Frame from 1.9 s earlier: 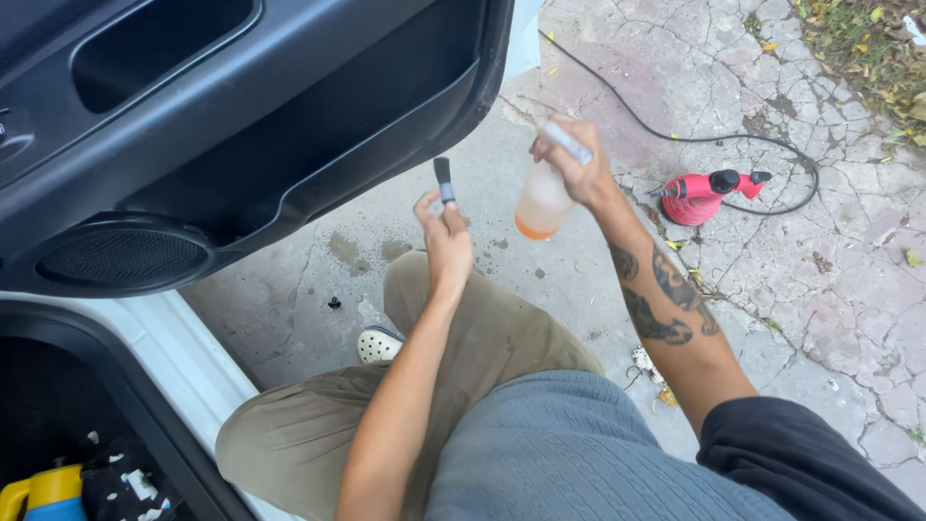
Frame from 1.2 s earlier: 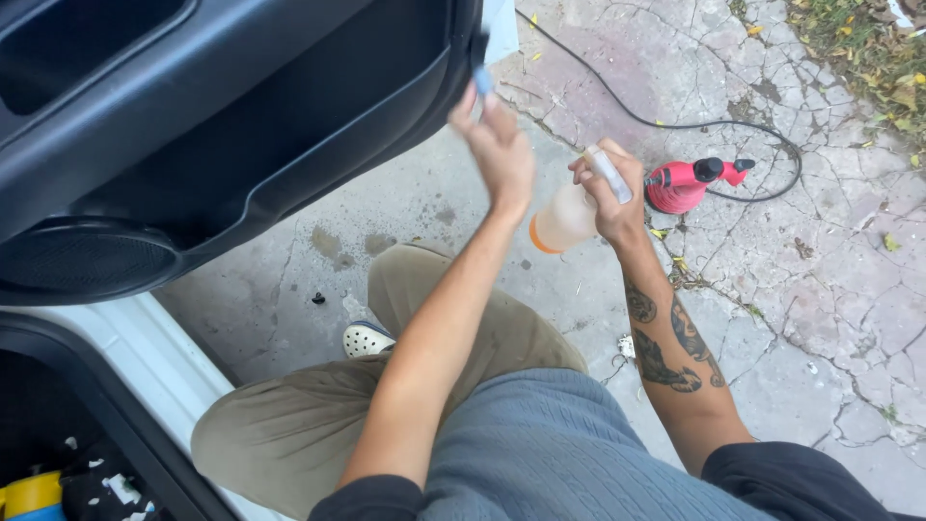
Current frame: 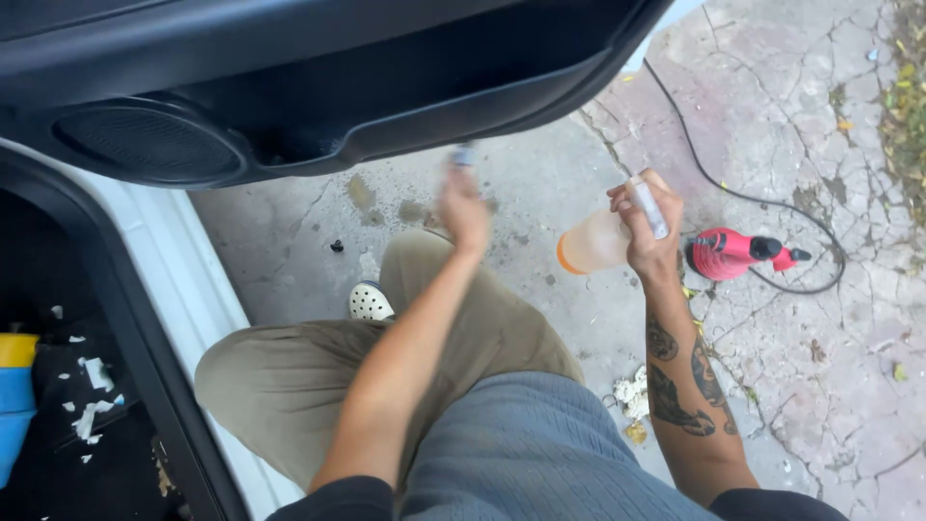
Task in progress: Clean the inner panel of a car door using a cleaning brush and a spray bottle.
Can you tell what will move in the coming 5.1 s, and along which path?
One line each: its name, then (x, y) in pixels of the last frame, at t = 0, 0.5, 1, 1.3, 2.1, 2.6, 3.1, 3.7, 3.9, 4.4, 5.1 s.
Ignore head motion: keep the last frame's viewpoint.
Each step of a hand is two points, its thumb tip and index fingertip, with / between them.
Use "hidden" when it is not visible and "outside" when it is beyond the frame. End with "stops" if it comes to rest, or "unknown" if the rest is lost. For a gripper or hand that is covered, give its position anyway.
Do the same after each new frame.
black detailing brush: (462, 159) (311, 187) (348, 196) (275, 183) (264, 191) (305, 237) (351, 275) (254, 292) (217, 262) (243, 214) (346, 218)
translucent spray bottle with orange liquid: (605, 237) (522, 234) (480, 254) (490, 248) (478, 258) (531, 254) (539, 247) (369, 299) (356, 295) (401, 274) (458, 268)
left hand: (475, 170)/(471, 158) (328, 196)/(324, 188) (336, 205)/(329, 196) (285, 197)/(272, 185) (273, 196)/(263, 182) (315, 258)/(315, 250) (363, 261)/(367, 258) (260, 266)/(260, 274) (229, 234)/(226, 247) (255, 189)/(256, 205) (365, 200)/(377, 224)
right hand: (616, 206)/(611, 210) (527, 203)/(526, 209) (476, 219)/(480, 224) (485, 218)/(487, 225) (470, 218)/(476, 225) (539, 205)/(536, 219) (541, 203)/(537, 217) (346, 254)/(358, 269) (340, 248)/(354, 267) (388, 232)/(393, 244) (456, 229)/(456, 241)

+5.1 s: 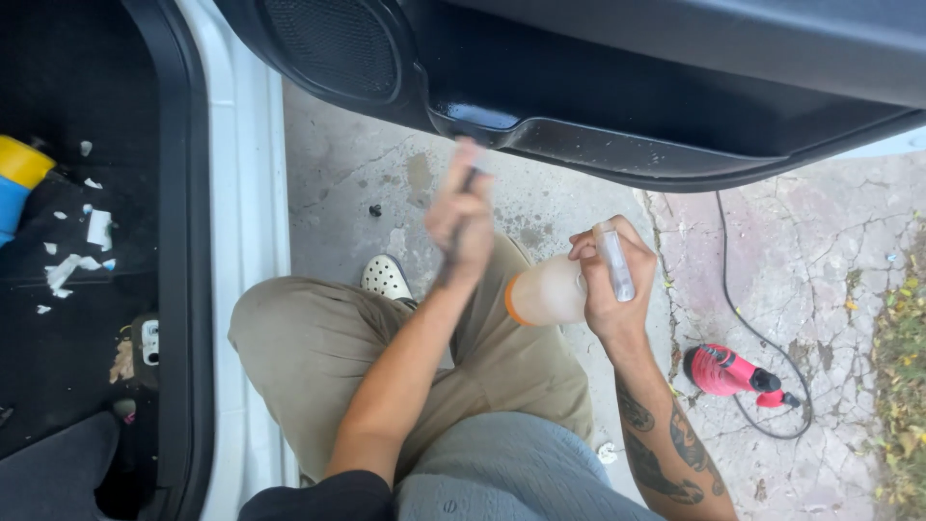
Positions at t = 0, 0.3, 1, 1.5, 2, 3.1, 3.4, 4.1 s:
black detailing brush: (463, 195) (409, 196) (413, 175) (659, 240) (621, 244) (533, 236) (537, 209) (555, 212)
translucent spray bottle with orange liquid: (561, 287) (571, 292) (585, 301) (628, 312) (644, 317) (648, 321) (646, 318) (628, 317)
left hand: (488, 187)/(489, 213) (440, 167)/(444, 187) (458, 162)/(460, 178) (679, 206)/(676, 218) (646, 203)/(658, 207) (580, 216)/(565, 221) (572, 216)/(558, 217) (580, 212)/(562, 221)
right hand: (581, 252)/(568, 262) (598, 260)/(584, 267) (615, 266)/(601, 273) (667, 285)/(650, 287) (689, 298)/(672, 294) (688, 289)/(670, 292) (687, 282)/(669, 285) (661, 281)/(644, 284)

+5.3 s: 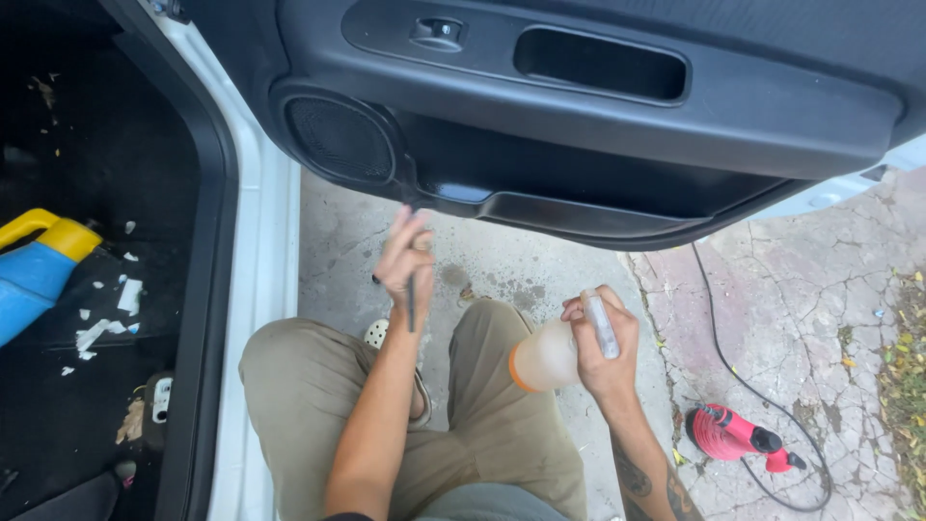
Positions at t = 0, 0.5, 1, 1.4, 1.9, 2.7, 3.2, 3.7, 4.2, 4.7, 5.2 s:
black detailing brush: (411, 268) (400, 236) (229, 196) (204, 197) (226, 185) (215, 201) (234, 178) (273, 158) (284, 169) (338, 186) (261, 171)
translucent spray bottle with orange liquid: (557, 350) (444, 309) (397, 273) (340, 249) (304, 218) (328, 276) (330, 234) (386, 255) (387, 255) (382, 258) (393, 255)
left hand: (438, 237)/(443, 254) (408, 205)/(414, 230) (257, 147)/(256, 167) (222, 168)/(211, 179) (236, 153)/(227, 166) (231, 172)/(221, 168) (264, 151)/(261, 156) (311, 139)/(320, 165) (307, 146)/(313, 171) (360, 164)/(362, 189) (303, 148)/(306, 167)
right hand: (571, 315)/(560, 322) (447, 261)/(446, 278) (387, 223)/(397, 240) (319, 190)/(335, 218) (299, 156)/(314, 191) (304, 208)/(325, 234) (313, 160)/(330, 191) (379, 194)/(384, 218) (389, 199)/(384, 217) (384, 201)/(380, 220) (396, 201)/(391, 221)

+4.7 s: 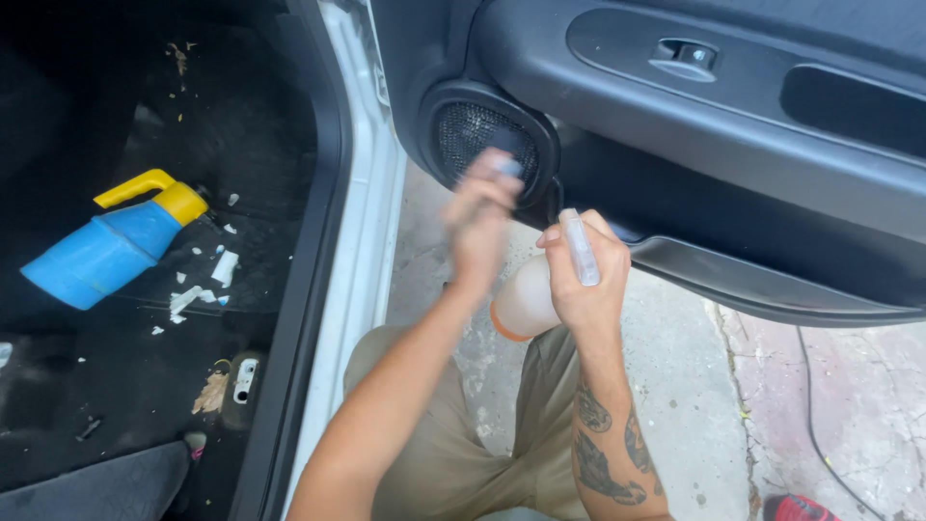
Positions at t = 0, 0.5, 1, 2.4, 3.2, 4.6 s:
black detailing brush: (485, 200) (412, 173) (510, 213) (450, 204) (426, 196) (444, 194)
left hand: (513, 180)/(510, 207) (457, 155)/(458, 176) (518, 187)/(513, 205) (476, 194)/(480, 210) (431, 190)/(432, 198) (452, 197)/(453, 205)
right hand: (551, 228)/(538, 247) (564, 230)/(551, 250) (553, 232)/(542, 249) (550, 235)/(538, 253) (528, 239)/(519, 255) (531, 239)/(524, 257)

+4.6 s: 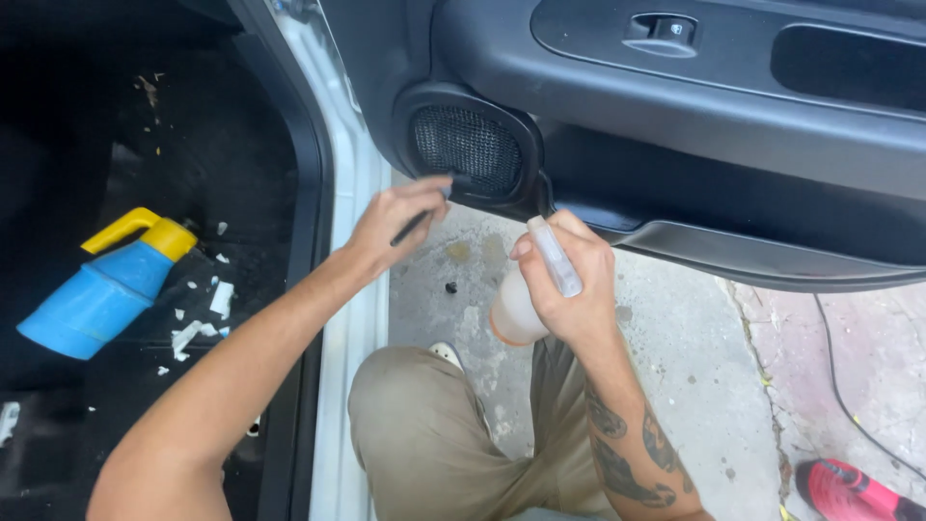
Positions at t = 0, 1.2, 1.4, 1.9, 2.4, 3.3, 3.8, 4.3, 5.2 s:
black detailing brush: (427, 211) (457, 200) (463, 210) (488, 239) (479, 206) (395, 225) (329, 212) (311, 216) (367, 139)
translucent spray bottle with orange liquid: (524, 298) (533, 307) (533, 312) (531, 309) (525, 308) (544, 317) (507, 272) (430, 247) (455, 290)
left hand: (435, 213)/(438, 222) (483, 206)/(480, 214) (481, 197)/(488, 208) (502, 222)/(499, 227) (501, 173)/(497, 195) (412, 215)/(406, 219) (352, 174)/(360, 204) (329, 189)/(330, 198) (393, 119)/(386, 133)
right hand: (519, 252)/(514, 270) (531, 258)/(523, 274) (533, 260)/(526, 277) (530, 257)/(523, 275) (523, 257)/(516, 275) (546, 262)/(538, 281) (509, 184)/(516, 229) (408, 166)/(424, 198) (453, 234)/(450, 242)

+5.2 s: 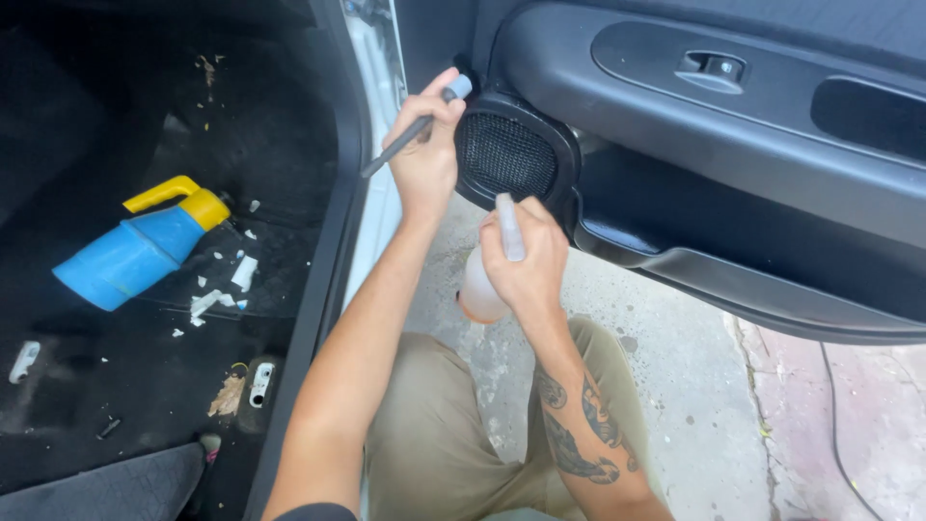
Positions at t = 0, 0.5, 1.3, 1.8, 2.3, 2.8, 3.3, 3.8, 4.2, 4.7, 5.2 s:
black detailing brush: (424, 122) (441, 135) (540, 172) (436, 223) (474, 249) (511, 255) (541, 250) (424, 124) (382, 134) (273, 189) (276, 217)
translucent spray bottle with orange liquid: (486, 275) (525, 285) (569, 286) (554, 297) (603, 316) (624, 325) (628, 329) (592, 316) (485, 260) (416, 234) (400, 209)
left hand: (452, 106)/(443, 118) (465, 121)/(464, 138) (558, 138)/(565, 164) (457, 210)/(459, 214) (499, 226)/(498, 236) (538, 247)/(537, 256) (551, 237)/(556, 253) (472, 122)/(469, 143) (423, 122)/(420, 143) (301, 160)/(299, 183) (302, 189)/(302, 215)
right hand: (492, 222)/(488, 229) (541, 228)/(526, 235) (597, 233)/(577, 244) (577, 241)/(562, 251) (632, 258)/(613, 267) (652, 276)/(632, 285) (663, 277)/(644, 287) (612, 271)/(596, 278) (460, 235)/(477, 238) (409, 213)/(422, 226) (376, 133)/(398, 147)

